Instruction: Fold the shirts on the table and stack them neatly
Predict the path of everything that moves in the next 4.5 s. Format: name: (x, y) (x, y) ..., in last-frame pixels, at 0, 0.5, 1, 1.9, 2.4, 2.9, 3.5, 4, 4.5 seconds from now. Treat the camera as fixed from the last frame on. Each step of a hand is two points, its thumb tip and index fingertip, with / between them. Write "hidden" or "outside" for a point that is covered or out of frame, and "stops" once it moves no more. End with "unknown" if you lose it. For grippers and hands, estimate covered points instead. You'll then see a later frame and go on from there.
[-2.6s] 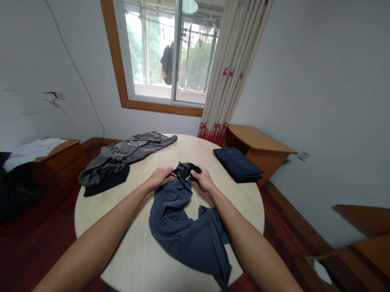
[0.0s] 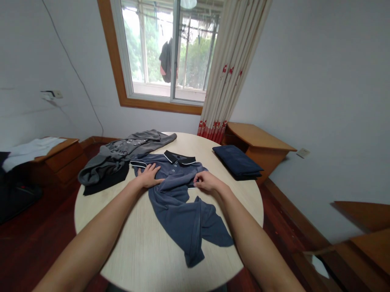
blue-gray polo shirt with black collar: (181, 206) (183, 202) (182, 205) (182, 208) (182, 208) (188, 185) (190, 172) (188, 168) (183, 164)
right hand: (195, 186)/(193, 185) (219, 166)/(218, 164) unknown

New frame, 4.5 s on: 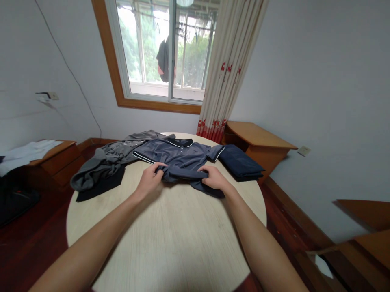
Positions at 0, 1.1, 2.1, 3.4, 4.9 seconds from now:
blue-gray polo shirt with black collar: (182, 166) (180, 163) (183, 192) (186, 201) (181, 209)
left hand: (162, 171)/(168, 168) (152, 176)/(155, 169) unknown

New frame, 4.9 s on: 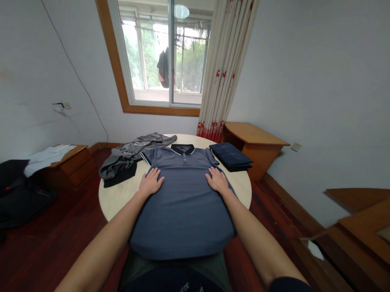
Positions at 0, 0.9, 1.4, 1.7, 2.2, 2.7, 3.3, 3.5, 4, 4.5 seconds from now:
left hand: (165, 177)/(162, 171) (151, 162)/(144, 160) (139, 150)/(142, 147) (141, 157)/(138, 154) (170, 158)/(168, 155) (174, 154)/(171, 151) (177, 157)/(173, 153) (177, 161)/(174, 157) (161, 164)/(158, 160) (141, 160)/(132, 158)
right hand: (205, 174)/(207, 169) (212, 156)/(211, 156) (211, 155)/(210, 154) (224, 153)/(225, 151) (191, 157)/(194, 154) (189, 154)/(193, 151) (190, 157)/(193, 154) (185, 162)/(188, 157) (201, 164)/(204, 160) (199, 165)/(202, 161)

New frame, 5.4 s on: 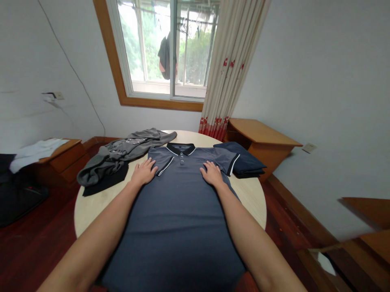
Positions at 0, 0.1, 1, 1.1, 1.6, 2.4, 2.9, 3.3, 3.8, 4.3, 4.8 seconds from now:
left hand: (157, 167)/(155, 161) (156, 167)/(153, 161) (156, 156)/(153, 153) (160, 156)/(158, 153) (163, 155)/(156, 151) (161, 157)/(155, 153) (165, 159)/(159, 155) (173, 165)/(170, 158) stops
right hand: (201, 168)/(203, 163) (201, 169)/(204, 164) (193, 164)/(198, 159) stops

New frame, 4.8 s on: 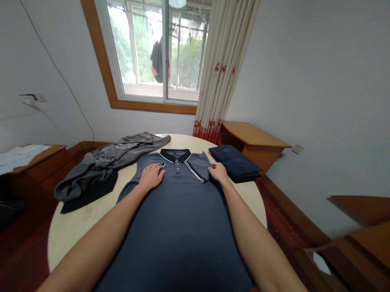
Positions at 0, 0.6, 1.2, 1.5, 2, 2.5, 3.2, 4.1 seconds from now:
left hand: (164, 170)/(163, 167) (164, 171)/(163, 167) (151, 167)/(150, 162) (152, 173)/(149, 167) (163, 166)/(161, 161) (160, 165)/(154, 160) (163, 162)/(157, 157) (144, 182)/(144, 174)
right hand: (210, 168)/(210, 165) (204, 169)/(207, 164) (196, 170)/(199, 164) (196, 178)/(199, 170) (193, 166)/(195, 160) (192, 163)/(197, 159) (190, 160)/(193, 157) (208, 183)/(207, 173)

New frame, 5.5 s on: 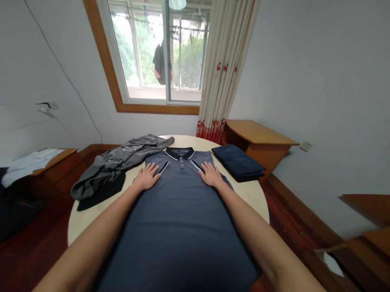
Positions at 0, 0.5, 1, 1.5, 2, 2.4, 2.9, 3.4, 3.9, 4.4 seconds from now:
blue-gray polo shirt with black collar: (179, 208) (180, 214) (182, 208) (177, 186) (179, 189) (179, 201) (180, 212) (176, 212) (184, 216) (188, 212)
left hand: (161, 173)/(159, 166) (150, 168)/(145, 166) (150, 161)/(147, 160) (145, 126)/(140, 124) (165, 167)/(165, 161) (167, 188)/(166, 180) (168, 197)/(167, 186) (135, 202)/(130, 191) (163, 234)/(164, 210) (157, 162)/(154, 167)
right hand: (199, 169)/(202, 163) (206, 169)/(208, 167) (213, 161)/(211, 160) (209, 135)/(211, 131) (196, 162)/(197, 158) (202, 177)/(203, 171) (199, 183)/(201, 177) (201, 184)/(201, 179) (200, 185)/(199, 181) (172, 211)/(171, 199)

